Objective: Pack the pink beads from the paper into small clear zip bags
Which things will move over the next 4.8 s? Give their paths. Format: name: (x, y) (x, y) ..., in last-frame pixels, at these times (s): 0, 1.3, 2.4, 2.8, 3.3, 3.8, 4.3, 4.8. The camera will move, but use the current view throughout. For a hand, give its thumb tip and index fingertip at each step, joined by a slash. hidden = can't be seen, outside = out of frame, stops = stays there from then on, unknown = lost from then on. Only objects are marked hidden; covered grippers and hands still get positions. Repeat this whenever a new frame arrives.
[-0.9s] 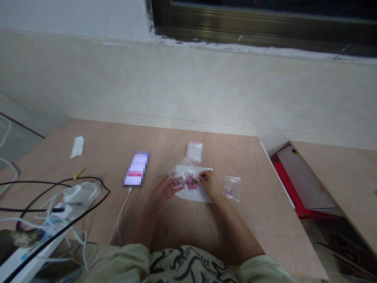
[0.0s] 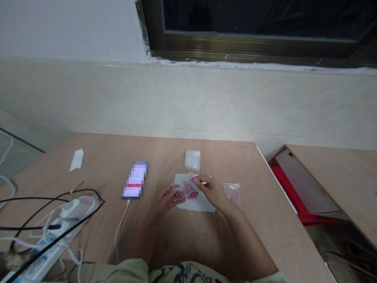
small clear zip bag with pink beads: (185, 189) (186, 186) (183, 187) (189, 191) (187, 200) (189, 201) (191, 206) (188, 189)
left hand: (177, 190)/(179, 187) (180, 198)/(179, 189) (179, 197)/(180, 194) (175, 189)/(177, 183) (183, 192)/(183, 192) (184, 195)/(185, 196) (187, 200)/(186, 206) (175, 178)/(179, 180)
right hand: (195, 181)/(191, 182) (198, 181)/(197, 185) (195, 184)/(196, 187) (196, 185)/(198, 189) (193, 191)/(194, 195) (192, 191)/(192, 193) (190, 197)/(192, 200) (195, 190)/(194, 192)

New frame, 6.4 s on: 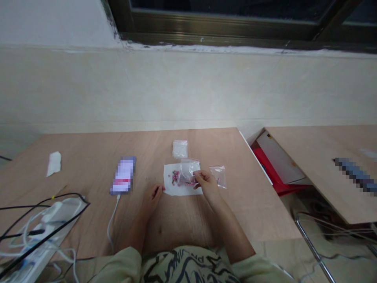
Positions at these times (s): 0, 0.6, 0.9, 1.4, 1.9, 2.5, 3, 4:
small clear zip bag with pink beads: (190, 173) (210, 172) (216, 176) (193, 174) (179, 178) (171, 189) (168, 194) (170, 190)
left hand: (162, 188)/(165, 190) (162, 187)/(164, 189) (162, 187)/(164, 189) (161, 186)/(164, 189) (172, 186)/(173, 185) (160, 194)/(158, 193) (168, 199)/(166, 204) (164, 194)/(161, 200)
right hand: (194, 172)/(193, 176) (211, 171)/(210, 176) (221, 173)/(220, 177) (198, 176)/(198, 177) (189, 173)/(188, 176) (173, 192)/(172, 195) (165, 196)/(164, 201) (176, 189)/(176, 193)

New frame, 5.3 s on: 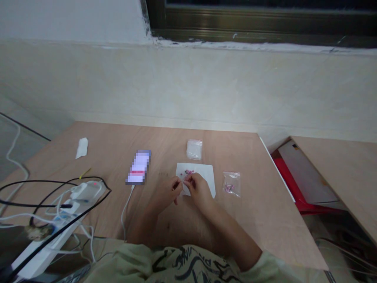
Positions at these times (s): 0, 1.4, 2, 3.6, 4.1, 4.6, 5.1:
small clear zip bag with pink beads: (183, 186) (190, 191) (191, 190) (195, 189) (192, 188) (232, 181) (232, 183)
left hand: (183, 184)/(180, 190) (183, 184)/(183, 187) (186, 185)/(187, 188) (187, 184)/(187, 187) (189, 178)/(190, 179) (172, 183)/(174, 183) (171, 185)/(174, 185)
right hand: (187, 180)/(186, 182) (198, 184)/(198, 187) (194, 185)/(193, 187) (204, 182)/(198, 185) (202, 187)/(201, 190) (240, 177)/(244, 177) (196, 153)/(194, 150)

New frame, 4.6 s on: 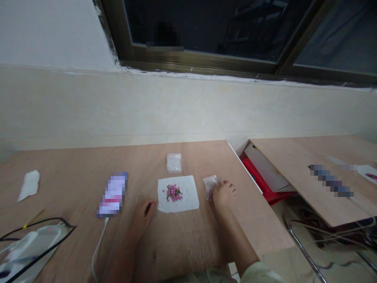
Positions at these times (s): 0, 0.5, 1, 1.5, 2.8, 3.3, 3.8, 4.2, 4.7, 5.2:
small clear zip bag: hidden (174, 163) (177, 184) (174, 199) (167, 205) (165, 207) (169, 204) (163, 204) stops
left hand: (154, 203)/(156, 203) (154, 206)/(157, 205) (156, 198)/(158, 193) (165, 203)/(165, 203) unknown
right hand: (217, 182)/(221, 180) (177, 167)/(174, 164) (188, 181)/(184, 183) (183, 195)/(187, 192) (163, 204)/(166, 214) (168, 213)/(167, 218) (177, 195)/(176, 203) (184, 195)/(181, 193) (176, 196)/(175, 195) (175, 199)/(174, 198)

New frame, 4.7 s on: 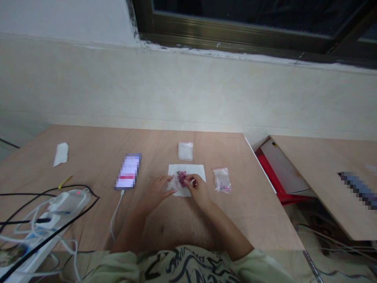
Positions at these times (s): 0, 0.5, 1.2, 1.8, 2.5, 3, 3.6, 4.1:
right hand: (185, 182)/(185, 180) (185, 184)/(184, 183) (186, 183)/(184, 181) (185, 184)/(184, 183) (186, 180)/(184, 178) (186, 180)/(185, 180) (188, 183)/(186, 183) (179, 185)/(178, 185)

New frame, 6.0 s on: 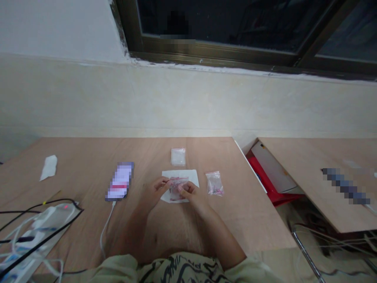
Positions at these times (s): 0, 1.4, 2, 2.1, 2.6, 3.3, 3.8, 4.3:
small clear zip bag: (178, 189) (215, 182) stops
small clear zip bag: hidden (178, 156) (179, 172) (177, 182) (177, 189) (169, 196) (167, 194) (168, 197)
left hand: (171, 183)/(173, 186) (159, 195)/(161, 195) (158, 193)/(162, 192) (160, 190)/(164, 189) (166, 194)/(166, 197) (168, 202)/(167, 207) (159, 192)/(156, 197) (158, 199)/(167, 190)
right hand: (179, 188)/(179, 189) (178, 164)/(176, 159) (188, 171)/(186, 174) (187, 180)/(187, 184) (186, 187)/(190, 186) (170, 199)/(168, 204) (173, 195)/(172, 200) (173, 201)/(173, 206)

